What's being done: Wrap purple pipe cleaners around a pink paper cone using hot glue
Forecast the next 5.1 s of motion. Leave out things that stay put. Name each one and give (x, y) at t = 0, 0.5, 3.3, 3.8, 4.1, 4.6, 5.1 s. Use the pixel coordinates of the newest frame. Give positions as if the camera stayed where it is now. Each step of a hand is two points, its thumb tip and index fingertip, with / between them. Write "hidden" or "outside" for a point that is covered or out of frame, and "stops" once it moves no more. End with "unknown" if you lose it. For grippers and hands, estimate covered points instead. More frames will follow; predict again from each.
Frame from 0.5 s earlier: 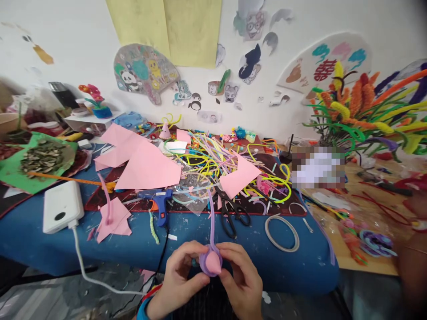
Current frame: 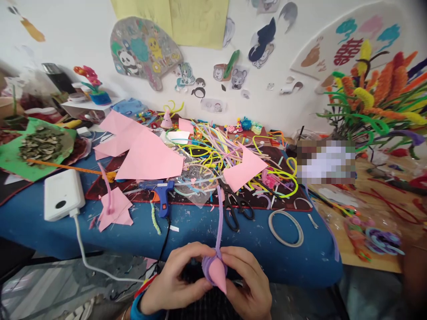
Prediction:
pink paper cone wrapped with purple pipe cleaner: (216, 271) (209, 272) (219, 259) (218, 264) (211, 267) (213, 272) (209, 266)
purple pipe cleaner length: (220, 218) (213, 219) (208, 219) (197, 299) (230, 267) (219, 221) (210, 217)
left hand: (209, 281)/(214, 255) (208, 285)/(209, 262) (215, 254)/(215, 244) (214, 263)/(211, 257) (208, 258)/(207, 254) (209, 257)/(214, 259) (207, 251)/(211, 258)
right hand: (223, 278)/(219, 257) (219, 278)/(212, 259) (230, 240)/(225, 229) (218, 256)/(217, 246) (212, 264)/(208, 252) (217, 258)/(213, 257) (214, 253)/(210, 257)

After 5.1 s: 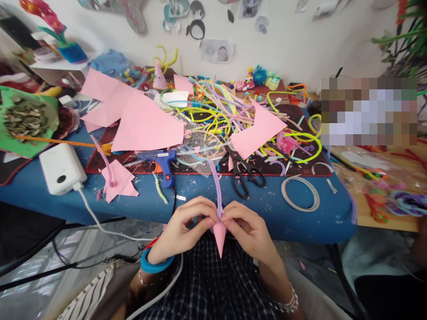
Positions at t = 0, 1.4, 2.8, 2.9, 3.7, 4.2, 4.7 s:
pink paper cone wrapped with purple pipe cleaner: (219, 233) (225, 228) (225, 209) (225, 209) (224, 212) (221, 219) (212, 240)
purple pipe cleaner length: (218, 186) (221, 184) (223, 186) (222, 186) (225, 186) (229, 181) (217, 187)
left hand: (216, 219)/(220, 226) (224, 241)/(226, 213) (219, 219)/(220, 215) (219, 218)/(219, 215) (219, 219)/(218, 218) (217, 230)/(212, 213) (212, 248)/(216, 221)
right hand: (224, 221)/(219, 225) (228, 235)/(224, 219) (225, 215)/(229, 217) (224, 216)/(228, 218) (222, 220)/(226, 222) (225, 227)/(226, 220) (216, 243)/(213, 225)

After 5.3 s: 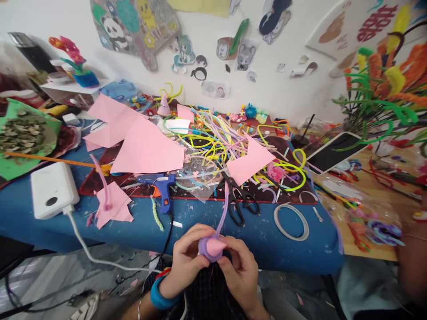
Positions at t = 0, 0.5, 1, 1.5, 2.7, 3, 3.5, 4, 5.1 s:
pink paper cone wrapped with purple pipe cleaner: (213, 247) (181, 226) (185, 202) (187, 211) (202, 238) (203, 238) (202, 234) (205, 225) (211, 228)
purple pipe cleaner length: (225, 209) (217, 226) (220, 201) (207, 171) (227, 188) (228, 187) (195, 184) (204, 179) (209, 181)
black scissors: (238, 198) (235, 196) (259, 198) (217, 242) (209, 250) (210, 251) (212, 251) (212, 245) (220, 238)
left hand: (208, 264)/(212, 233) (181, 202)/(185, 220) (173, 201)/(184, 189) (169, 217)/(168, 193) (179, 246)/(191, 218) (184, 246)/(195, 218) (185, 237)/(197, 214) (189, 229)/(199, 208) (194, 231)/(205, 211)
right hand: (218, 257)/(214, 245) (236, 205)/(245, 200) (258, 211)/(254, 205) (222, 298)/(206, 261) (180, 276)/(190, 263) (183, 291)/(197, 264) (193, 283)/(200, 266) (191, 291)/(201, 266) unknown

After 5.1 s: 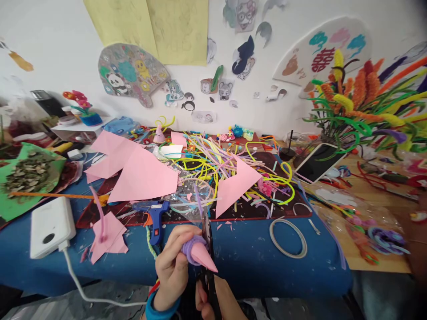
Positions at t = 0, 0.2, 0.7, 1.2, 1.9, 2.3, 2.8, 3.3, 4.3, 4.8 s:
pink paper cone wrapped with purple pipe cleaner: (199, 253) (195, 245) (204, 260) (214, 283) (210, 289) (211, 271) (211, 266) (215, 289) (212, 276) (213, 276)
purple pipe cleaner length: (199, 204) (202, 211) (211, 231) stops
black scissors: (211, 263) (212, 262) (225, 219) stops
left hand: (183, 258)/(194, 236) (179, 248)/(192, 229) (201, 270)/(188, 262) (209, 306)/(198, 277) (207, 305)/(200, 284) (207, 290)/(201, 258) (207, 262)/(205, 253) (215, 285)/(205, 282) (207, 278)/(212, 284) (208, 277)/(209, 278)

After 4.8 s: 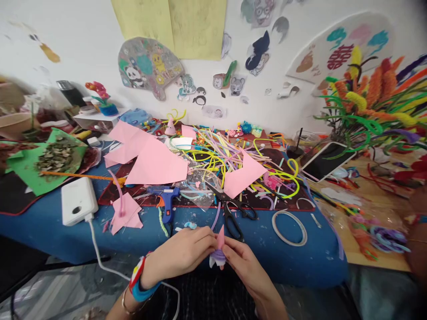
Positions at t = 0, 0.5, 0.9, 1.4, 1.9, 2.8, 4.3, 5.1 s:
pink paper cone wrapped with purple pipe cleaner: (219, 249) (219, 249) (219, 251) (198, 242) (139, 227) (144, 228) (183, 250) (166, 266)
blue hot glue gun: (167, 197) (167, 197) (167, 197) (167, 197) (166, 196) (177, 194) (226, 232) (223, 256)
left hand: (215, 248)/(215, 251) (213, 249)/(217, 252) (212, 257)/(217, 253) (194, 251)/(192, 237) (130, 230)/(128, 214) (132, 231)/(135, 218) (171, 257)/(179, 231) (148, 267)/(168, 243)
right hand: (219, 244)/(208, 245) (221, 246)/(208, 250) (222, 247)/(209, 243) (202, 246)/(192, 235) (160, 204)/(170, 206) (168, 212)/(174, 205) (222, 249)/(211, 247) (204, 259)/(207, 264)

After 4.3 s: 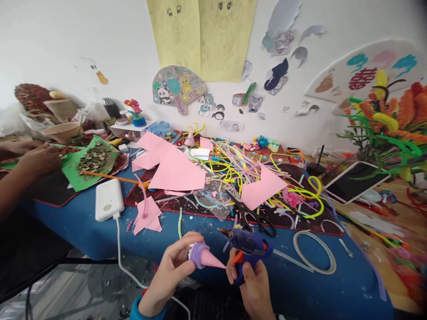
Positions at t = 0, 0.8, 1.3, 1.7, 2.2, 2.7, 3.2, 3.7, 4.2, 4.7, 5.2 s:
pink paper cone wrapped with purple pipe cleaner: (204, 257) (190, 270) (191, 274) (190, 276) (189, 276) (187, 276) (189, 274) (190, 274) (189, 271) (190, 267) (190, 259)
blue hot glue gun: (248, 244) (243, 269) (236, 276) (236, 275) (236, 276) (236, 276) (238, 277) (240, 278) stops
left hand: (194, 262)/(200, 238) (174, 268)/(191, 247) (174, 271)/(194, 253) (174, 274)/(195, 257) (172, 273)/(193, 256) (170, 273)/(187, 254) (173, 282)/(184, 256) (180, 288)/(185, 258) (181, 286)/(183, 258) (184, 279)/(184, 254) (185, 272)/(185, 248)
right hand: (244, 262)/(231, 259) (224, 270)/(226, 276) (220, 271)/(221, 281) (219, 271)/(220, 283) (218, 272)/(222, 287) (218, 272)/(223, 287) (220, 271)/(225, 287) (224, 269)/(227, 286) (225, 268)/(229, 286) (224, 266)/(225, 280) (226, 265)/(228, 281)

